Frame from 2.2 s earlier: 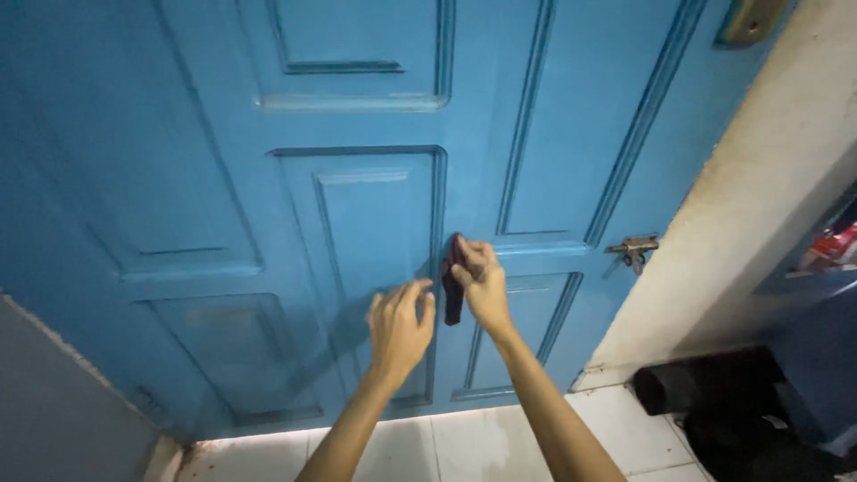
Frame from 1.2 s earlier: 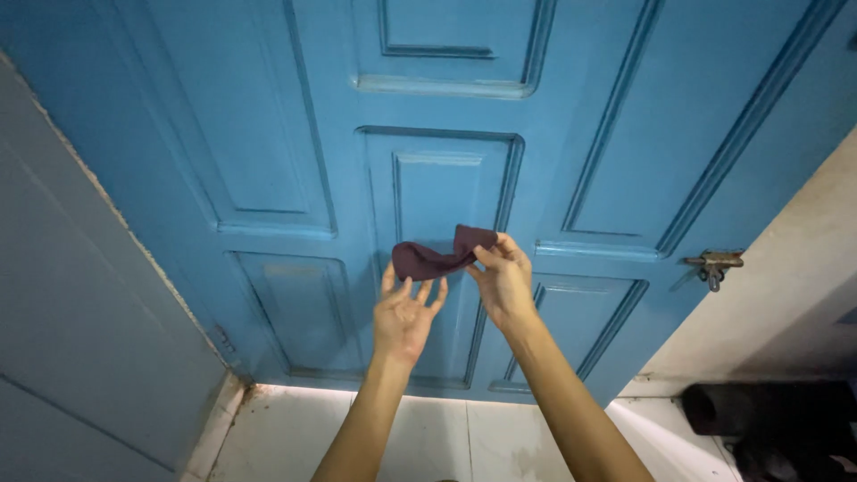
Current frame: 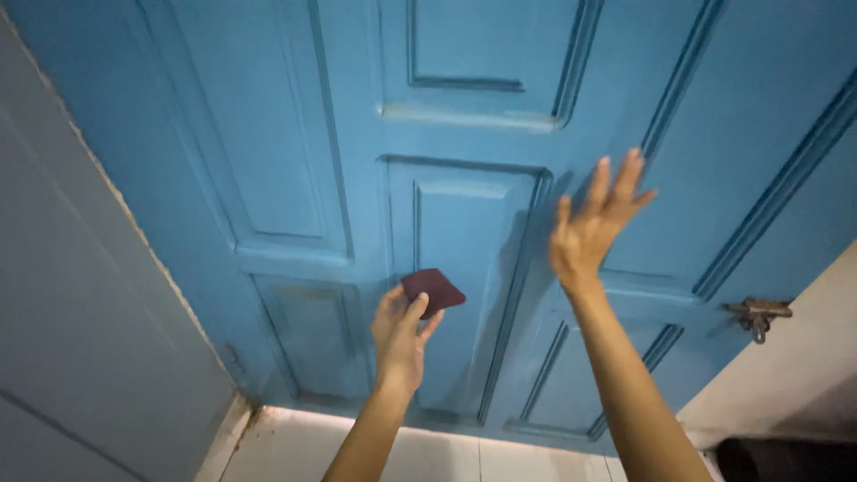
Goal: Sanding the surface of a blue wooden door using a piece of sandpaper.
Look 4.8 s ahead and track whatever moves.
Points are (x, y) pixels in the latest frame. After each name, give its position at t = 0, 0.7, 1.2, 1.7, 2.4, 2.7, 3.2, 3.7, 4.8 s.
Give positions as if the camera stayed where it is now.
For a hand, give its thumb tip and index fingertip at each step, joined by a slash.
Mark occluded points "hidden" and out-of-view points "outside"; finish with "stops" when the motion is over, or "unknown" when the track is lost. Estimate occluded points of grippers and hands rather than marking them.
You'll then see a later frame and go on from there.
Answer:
dark maroon folded sandpaper: (431, 291) (438, 191) (472, 200) (490, 198) (421, 197) (479, 199) (479, 200) (445, 193) (449, 185)
left hand: (422, 294)/(415, 284) (459, 224)/(462, 203) (488, 224)/(488, 200) (498, 223)/(501, 202) (435, 227)/(440, 201) (487, 227)/(491, 205) (492, 215)/(490, 200) (470, 208)/(467, 190) (470, 217)/(476, 194)
right hand: (565, 195)/(608, 162) (546, 209)/(579, 178) (544, 213)/(573, 181) (548, 214)/(578, 182) (550, 214)/(579, 184) (552, 214)/(580, 184) (551, 217)/(582, 188) (552, 217)/(582, 189) (560, 212)/(593, 183)

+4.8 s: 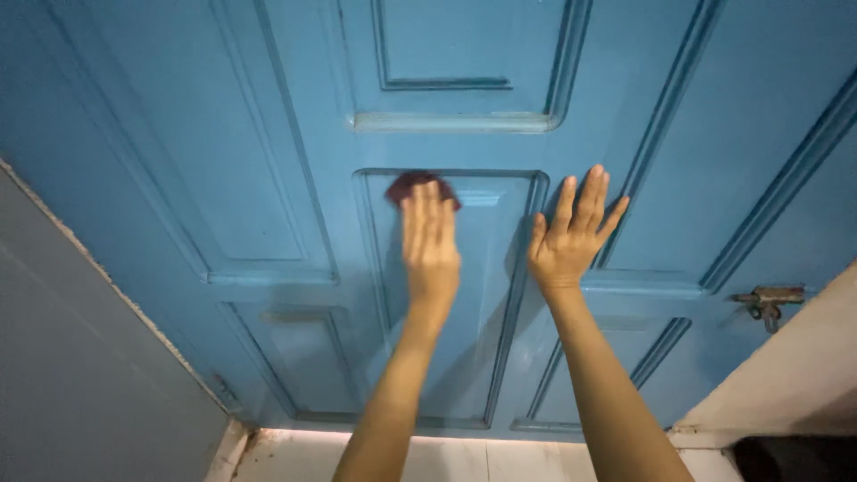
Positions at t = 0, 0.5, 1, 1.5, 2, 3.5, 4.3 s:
dark maroon folded sandpaper: (422, 193) (472, 197) (408, 193) (364, 180) (488, 129) (431, 126) (387, 131)
left hand: (446, 224)/(450, 199) (486, 227)/(490, 206) (427, 221)/(432, 200) (369, 208)/(375, 190) (497, 165)/(498, 142) (449, 152)/(450, 129) (415, 157)/(417, 136)

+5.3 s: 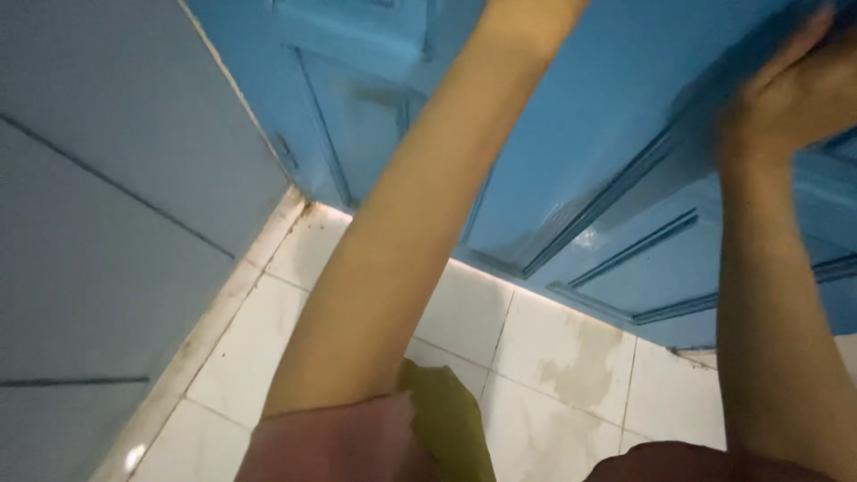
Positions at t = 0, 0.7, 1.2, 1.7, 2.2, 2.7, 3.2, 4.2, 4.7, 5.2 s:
dark maroon folded sandpaper: hidden hidden outside (768, 35) outside outside outside outside outside outside
right hand: (814, 26)/(822, 26) (811, 87)/(806, 76) (684, 170)/(761, 145) (707, 190)/(812, 172) outside unknown

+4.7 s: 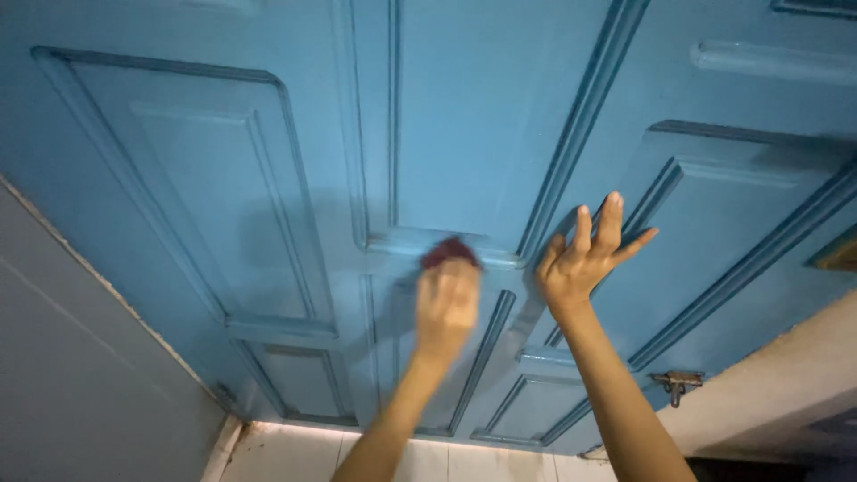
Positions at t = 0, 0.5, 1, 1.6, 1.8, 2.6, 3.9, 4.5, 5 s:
dark maroon folded sandpaper: (450, 257) (486, 260) (444, 259) (439, 261) (369, 255) (435, 263) (472, 310) (564, 315) (530, 270)
left hand: (469, 291)/(471, 269) (495, 288)/(496, 274) (450, 285)/(449, 267) (449, 279)/(447, 268) (393, 270)/(391, 255) (452, 284)/(451, 267) (460, 317)/(455, 301) (415, 121)/(418, 104) (416, 119)/(426, 120)
right hand: (568, 231)/(582, 207) (571, 231)/(583, 205) (573, 237)/(587, 207) (572, 241)/(589, 212) (579, 243)/(597, 215) (581, 246)/(600, 218) (505, 310)/(490, 299) (573, 295)/(579, 289) (535, 283)/(530, 263)

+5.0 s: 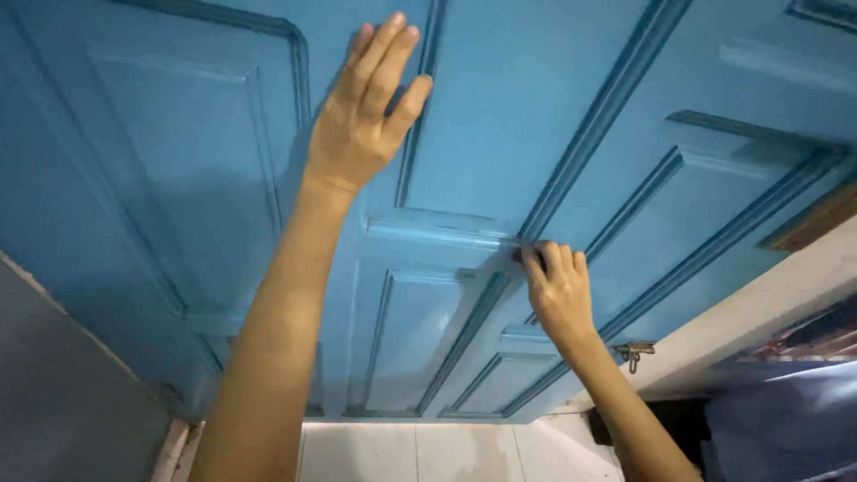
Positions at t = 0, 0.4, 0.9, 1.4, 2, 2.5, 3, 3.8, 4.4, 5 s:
dark maroon folded sandpaper: (528, 254) (523, 251) (524, 249) (567, 261) (521, 251) (538, 228) (534, 223) (541, 227) (544, 225) (533, 241)
left hand: (410, 80)/(426, 81) (401, 76)/(421, 82) (410, 75)/(418, 86) (405, 73)/(414, 85) (409, 75)/(413, 82) (421, 112)/(412, 94) (406, 123)/(418, 120) (403, 124)/(410, 122) (403, 128)/(412, 121) (407, 130)/(411, 126)
right hand: (533, 268)/(528, 247) (530, 266)/(522, 246) (529, 262)/(522, 243) (558, 246)/(561, 242) (527, 251)/(524, 237) (533, 247)/(532, 218) (534, 240)/(534, 220) (537, 246)/(536, 220) (550, 245)/(542, 224) (523, 251)/(527, 232)

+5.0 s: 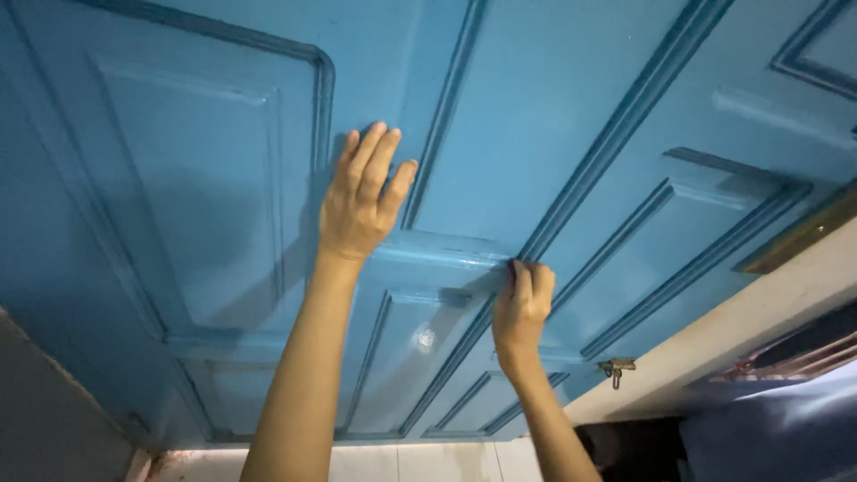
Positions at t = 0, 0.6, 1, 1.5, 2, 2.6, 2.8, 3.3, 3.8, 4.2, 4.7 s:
dark maroon folded sandpaper: (517, 270) (432, 261) (527, 244) (520, 265) (442, 263) (482, 267) (417, 260) (382, 247) (392, 250) (374, 249) (394, 261)
left hand: (406, 167)/(410, 165) (405, 167)/(406, 162) (405, 159)/(403, 157) (407, 164)/(406, 161) (400, 168)/(402, 163) (400, 168)/(403, 165) (401, 167)/(404, 166) (390, 169)/(402, 164) (388, 172)/(399, 165) (384, 171)/(396, 166) (381, 170)/(391, 164)
right hand: (507, 279)/(511, 262) (444, 278)/(447, 253) (530, 260)/(530, 238) (524, 279)/(526, 249) (453, 278)/(449, 251) (481, 277)/(482, 252) (427, 277)/(430, 247) (391, 271)/(385, 240) (389, 267)/(381, 237) (379, 264)/(376, 236) (400, 271)/(387, 248)

